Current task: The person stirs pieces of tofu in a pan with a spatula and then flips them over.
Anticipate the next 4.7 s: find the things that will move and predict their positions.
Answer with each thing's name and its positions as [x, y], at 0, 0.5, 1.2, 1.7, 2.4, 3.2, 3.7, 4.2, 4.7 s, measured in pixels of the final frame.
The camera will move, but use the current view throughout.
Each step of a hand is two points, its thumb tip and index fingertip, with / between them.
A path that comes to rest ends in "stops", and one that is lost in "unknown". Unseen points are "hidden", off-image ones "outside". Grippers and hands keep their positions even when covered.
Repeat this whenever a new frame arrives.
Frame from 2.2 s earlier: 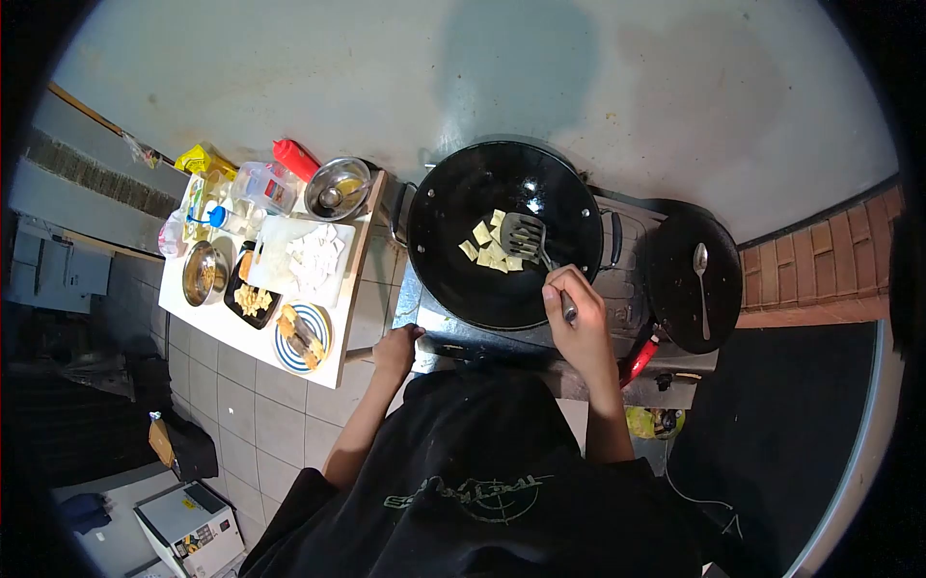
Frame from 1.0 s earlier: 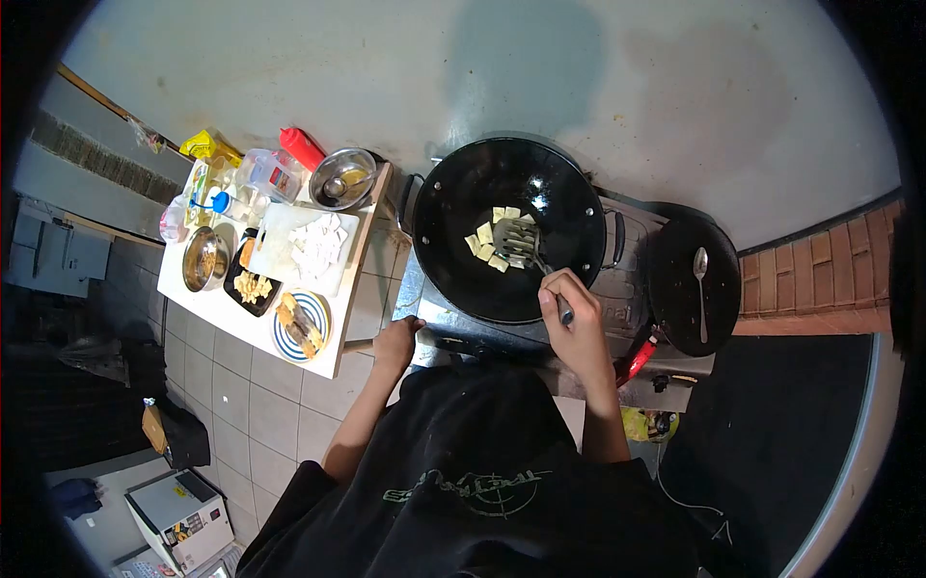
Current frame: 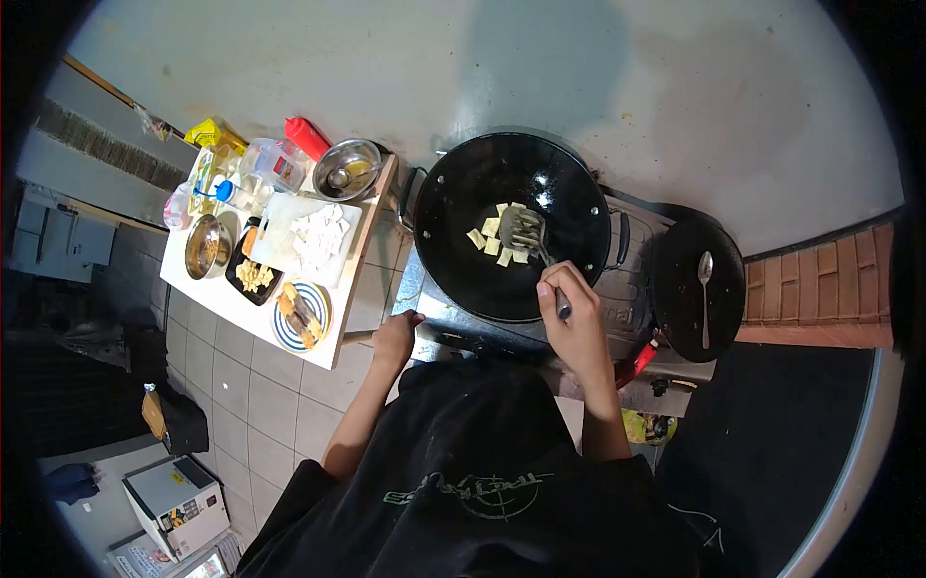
slotted spatula: [537, 246] [525, 247] [520, 252] [511, 246] [493, 239] [520, 234] [521, 238] [521, 239] [522, 229]
right hand: [541, 280]/[550, 287] [528, 282]/[538, 286] [528, 284]/[538, 290] [517, 281]/[527, 285] [499, 270]/[509, 272] [523, 260]/[532, 263] [521, 269]/[530, 271] [521, 268]/[530, 272] [520, 261]/[530, 264]

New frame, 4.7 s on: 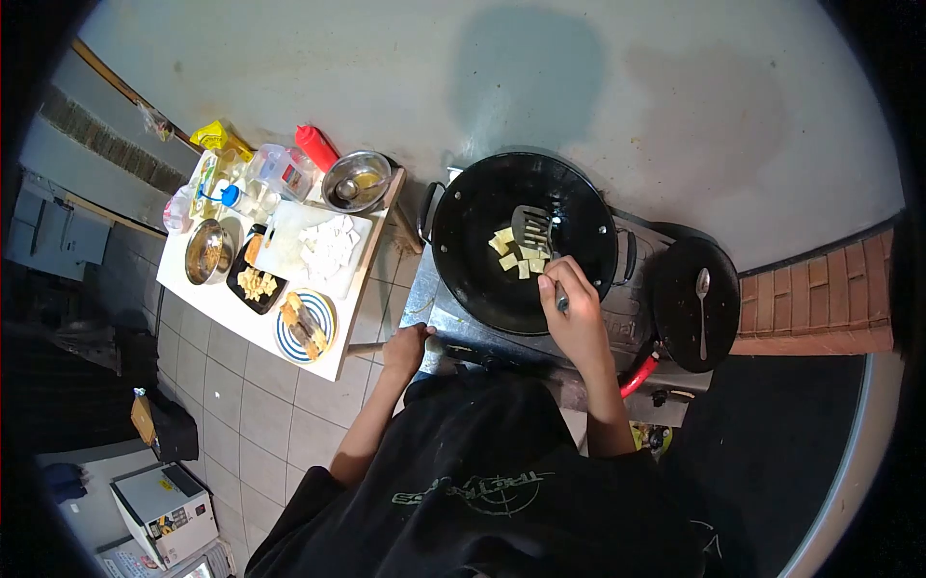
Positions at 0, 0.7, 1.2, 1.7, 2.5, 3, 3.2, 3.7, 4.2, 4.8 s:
slotted spatula: [544, 246] [539, 248] [565, 252] [562, 262] [567, 255] [571, 256] [566, 263] [566, 270] [560, 282] [580, 264]
right hand: [542, 276]/[551, 279] [537, 276]/[546, 278] [554, 281]/[563, 285] [559, 292]/[566, 297] [562, 290]/[570, 294] [567, 291]/[578, 295] [565, 298]/[577, 303] [562, 308]/[573, 310] [560, 320]/[571, 323] [576, 292]/[584, 296]

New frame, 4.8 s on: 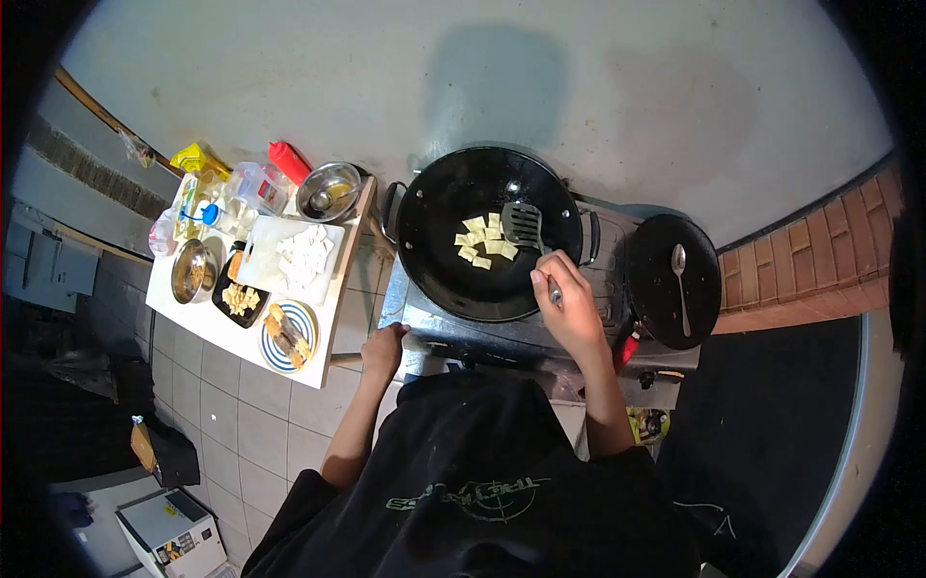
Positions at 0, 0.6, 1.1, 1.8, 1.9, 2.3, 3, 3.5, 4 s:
slotted spatula: [535, 243] [539, 240] [521, 226] [508, 217] [499, 219] [498, 225] [504, 225] [503, 234] [496, 227]
right hand: [535, 271]/[544, 274] [539, 273]/[551, 277] [519, 262]/[531, 263] [510, 254]/[519, 255] [504, 255]/[514, 257] [493, 261]/[505, 261] [504, 260]/[514, 262] [506, 264]/[515, 267] [499, 255]/[507, 257]

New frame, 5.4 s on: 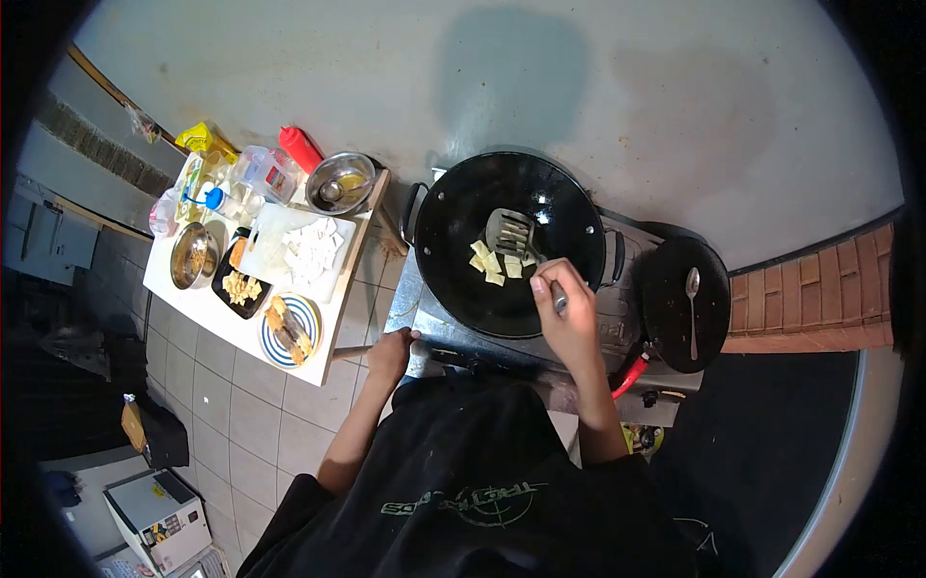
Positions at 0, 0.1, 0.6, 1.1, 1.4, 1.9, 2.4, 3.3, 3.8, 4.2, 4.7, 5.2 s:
slotted spatula: [527, 247] [534, 246] [580, 262] [566, 250] [539, 244] [506, 262] [513, 263] [559, 264] [567, 254] [529, 253] [518, 259] [507, 281]
right hand: [535, 276]/[544, 281] [547, 272]/[556, 277] [588, 231]/[600, 228] [586, 208]/[594, 213] [567, 219]/[568, 227] [507, 298]/[519, 285] [530, 332]/[518, 324] [573, 231]/[582, 233] [589, 207]/[595, 218] [567, 230]/[561, 252] [529, 293]/[534, 299] [504, 359]/[514, 356]

